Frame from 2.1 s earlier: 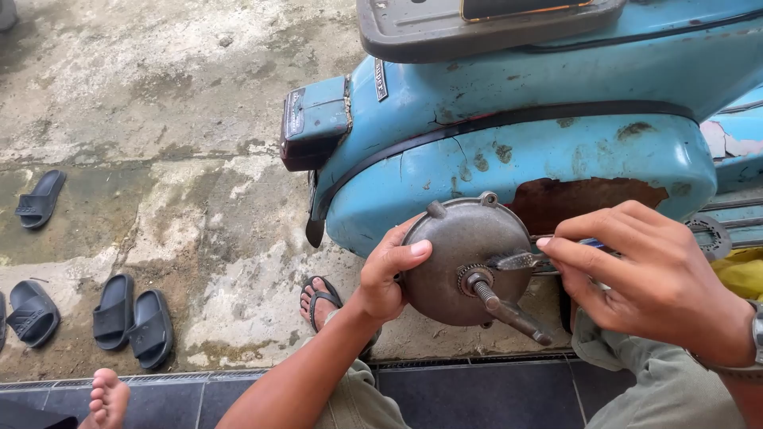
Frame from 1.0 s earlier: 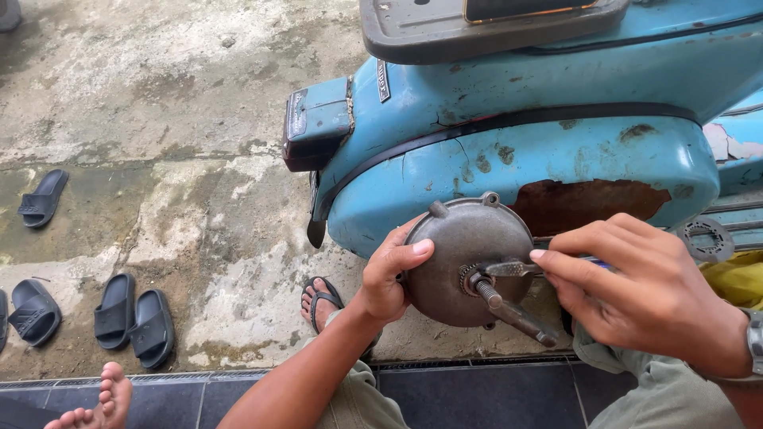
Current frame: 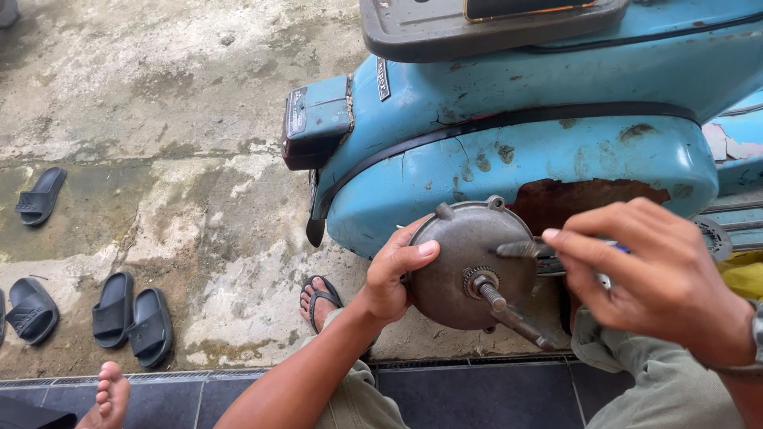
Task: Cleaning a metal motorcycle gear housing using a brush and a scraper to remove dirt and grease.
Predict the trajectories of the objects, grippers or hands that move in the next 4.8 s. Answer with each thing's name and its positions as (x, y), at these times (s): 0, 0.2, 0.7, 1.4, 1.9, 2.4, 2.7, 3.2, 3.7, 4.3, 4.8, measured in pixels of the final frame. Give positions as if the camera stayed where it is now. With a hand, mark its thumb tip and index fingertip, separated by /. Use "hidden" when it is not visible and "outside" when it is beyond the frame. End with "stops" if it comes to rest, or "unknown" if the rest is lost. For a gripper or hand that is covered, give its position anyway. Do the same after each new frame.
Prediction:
round grey metal gear housing: (472, 267) (474, 268) (475, 270) (477, 274) (480, 276) (484, 276) (485, 278) (484, 281) stops
toothbrush with blue handle: (550, 248) (549, 246) (541, 257) (541, 249) (547, 239) (555, 234) (559, 228) (536, 250) (531, 259) stops
left hand: (433, 247)/(475, 223) (436, 247)/(477, 226) (440, 248)/(479, 226) (447, 249)/(482, 232) (451, 248)/(484, 234) (458, 248)/(491, 236) (462, 248)/(493, 239) (452, 246)/(495, 241) (459, 246)/(491, 240) (469, 245)/(489, 253) (473, 242)/(494, 255)
right hand: (568, 253)/(549, 235) (568, 252)/(548, 234) (557, 262)/(538, 246) (559, 251)/(540, 239) (562, 240)/(544, 226) (555, 247)/(531, 233) (564, 242)/(530, 229) (553, 264)/(512, 249) (543, 283)/(507, 258) (541, 278)/(505, 257) (553, 282)/(509, 260)

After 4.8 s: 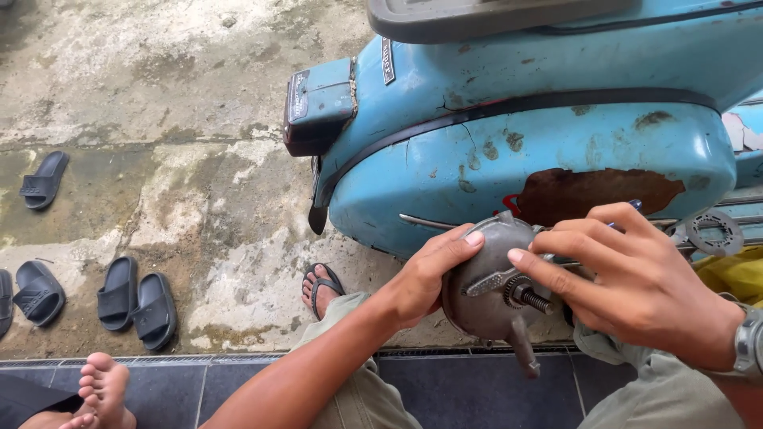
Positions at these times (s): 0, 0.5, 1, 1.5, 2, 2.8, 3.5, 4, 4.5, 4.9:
toothbrush with blue handle: (539, 257) (545, 243) (554, 231) (554, 240) (552, 245) (550, 246) (554, 231) (545, 235) (541, 241) (535, 249)
left hand: (481, 234)/(502, 248) (465, 216)/(510, 239) (453, 225)/(483, 240) (445, 214)/(506, 238) (449, 214)/(501, 238) (459, 220)/(507, 237) (454, 212)/(497, 228) (448, 220)/(486, 240) (460, 212)/(503, 240) (458, 211)/(501, 246)
right hand: (562, 276)/(517, 253) (555, 273)/(526, 241) (552, 250)/(532, 222) (555, 265)/(529, 234) (555, 267)/(526, 238) (554, 265)/(525, 238) (556, 238)/(534, 218) (550, 247)/(526, 222) (548, 254)/(522, 234) (548, 256)/(520, 241)

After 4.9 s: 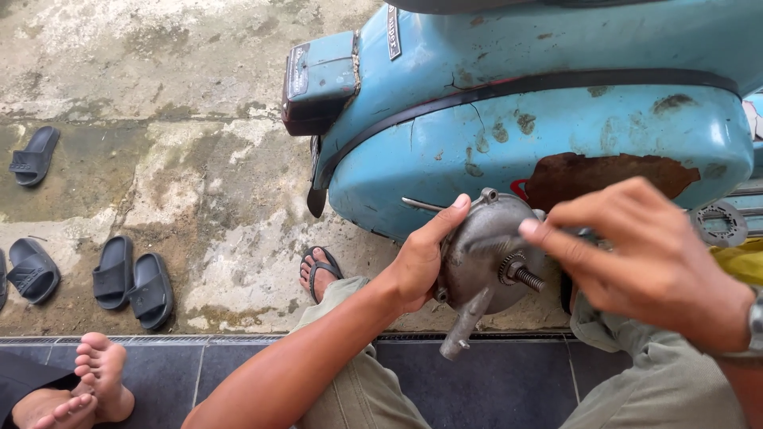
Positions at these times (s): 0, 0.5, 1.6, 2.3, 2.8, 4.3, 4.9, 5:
toothbrush with blue handle: (544, 235) (552, 222) (561, 219) (555, 238) (562, 224) (551, 229) (553, 231) (553, 243)
left hand: (463, 194)/(506, 232) (464, 194)/(508, 223) (475, 207)/(512, 243) (475, 202)/(516, 243) (469, 207)/(508, 238) (477, 211)/(506, 252) (478, 213)/(504, 253) (477, 212)/(500, 261)
right hand: (556, 243)/(529, 226) (557, 236)/(533, 212) (568, 226)/(543, 207) (559, 251)/(530, 226) (571, 235)/(543, 209) (571, 236)/(542, 216) (574, 240)/(542, 219) (565, 257)/(532, 233)

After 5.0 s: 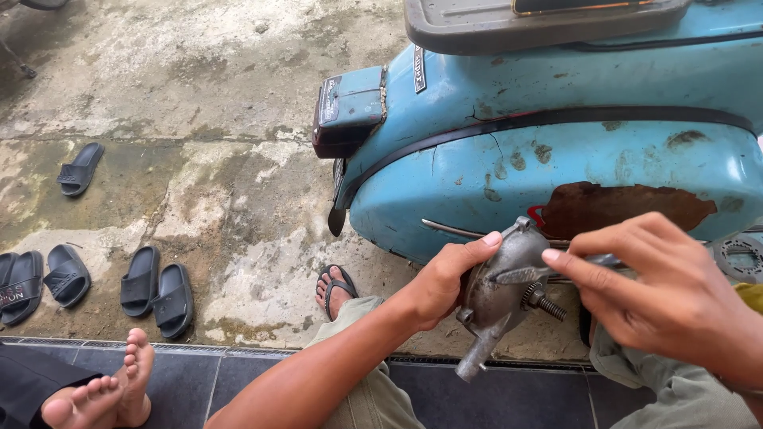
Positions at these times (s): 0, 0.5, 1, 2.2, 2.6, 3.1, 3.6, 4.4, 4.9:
toothbrush with blue handle: (570, 266) (572, 260) (578, 253) (570, 276) (567, 268) (565, 276) (569, 281) (573, 264) (561, 285)
left hand: (497, 234)/(518, 282) (504, 244)/(517, 284) (513, 253)/(505, 295) (510, 242)/(513, 290) (510, 234)/(498, 294) (499, 228)/(503, 295) (496, 226)/(505, 286) (500, 232)/(498, 294) (511, 240)/(485, 286)
right hand: (582, 280)/(549, 256) (592, 269)/(559, 250) (598, 261)/(569, 243) (576, 293)/(543, 277) (584, 269)/(555, 257) (588, 282)/(547, 271) (580, 294)/(545, 280) (575, 275)/(552, 260) (568, 302)/(534, 283)

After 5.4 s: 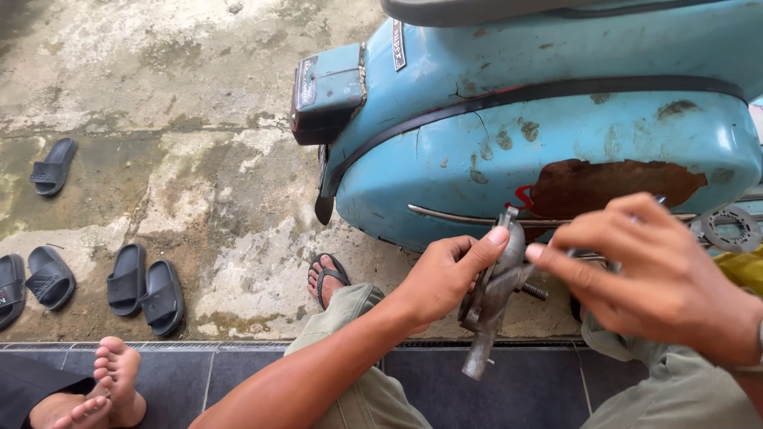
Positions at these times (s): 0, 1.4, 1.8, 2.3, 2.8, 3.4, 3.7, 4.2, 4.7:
round grey metal gear housing: (495, 276) (488, 293) stops
toothbrush with blue handle: (563, 253) (567, 225) (562, 234) (569, 231) (569, 232) (571, 226) (582, 221) stops
left hand: (503, 234)/(473, 274) (499, 271)/(491, 247) (497, 274)/(492, 215) (498, 273)/(498, 216) (494, 269)/(498, 217) (488, 264)/(496, 218) (490, 265)/(499, 219) (484, 260)/(499, 218) (487, 259)/(501, 218)
right hand: (570, 272)/(534, 253) (584, 221)/(554, 215) (581, 235)/(551, 222) (585, 230)/(556, 219) (584, 236)/(556, 219) (585, 243)/(563, 216) (593, 227)/(570, 209) (591, 234)/(564, 211) (596, 228)/(568, 209)

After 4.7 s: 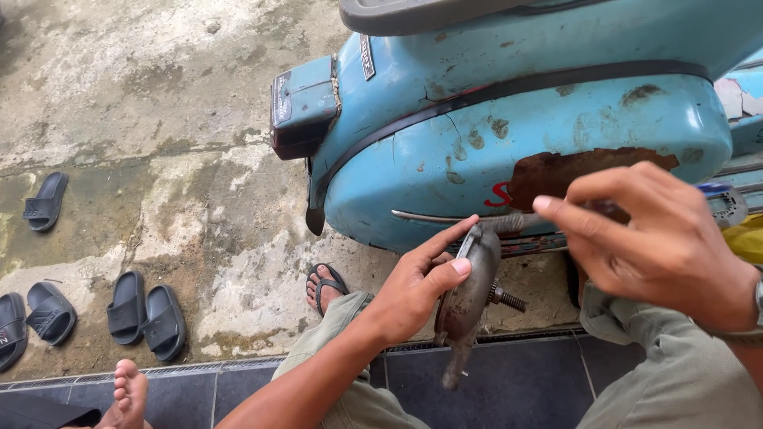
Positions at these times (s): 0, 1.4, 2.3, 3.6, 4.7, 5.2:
round grey metal gear housing: (470, 290) (482, 284) (472, 277) (474, 266) (459, 284) (457, 280)
toothbrush with blue handle: (553, 217) (554, 221) (561, 218) (574, 244) (577, 214) (566, 229)
left hand: (464, 259)/(479, 216) (450, 268)/(491, 222) (441, 261)/(479, 223) (449, 278)/(479, 221) (392, 242)/(431, 253) (390, 240)/(435, 242)
right hand: (568, 219)/(538, 202) (548, 233)/(527, 216) (567, 226)/(548, 213) (579, 257)/(567, 243) (582, 215)/(571, 207) (569, 230)/(560, 218)

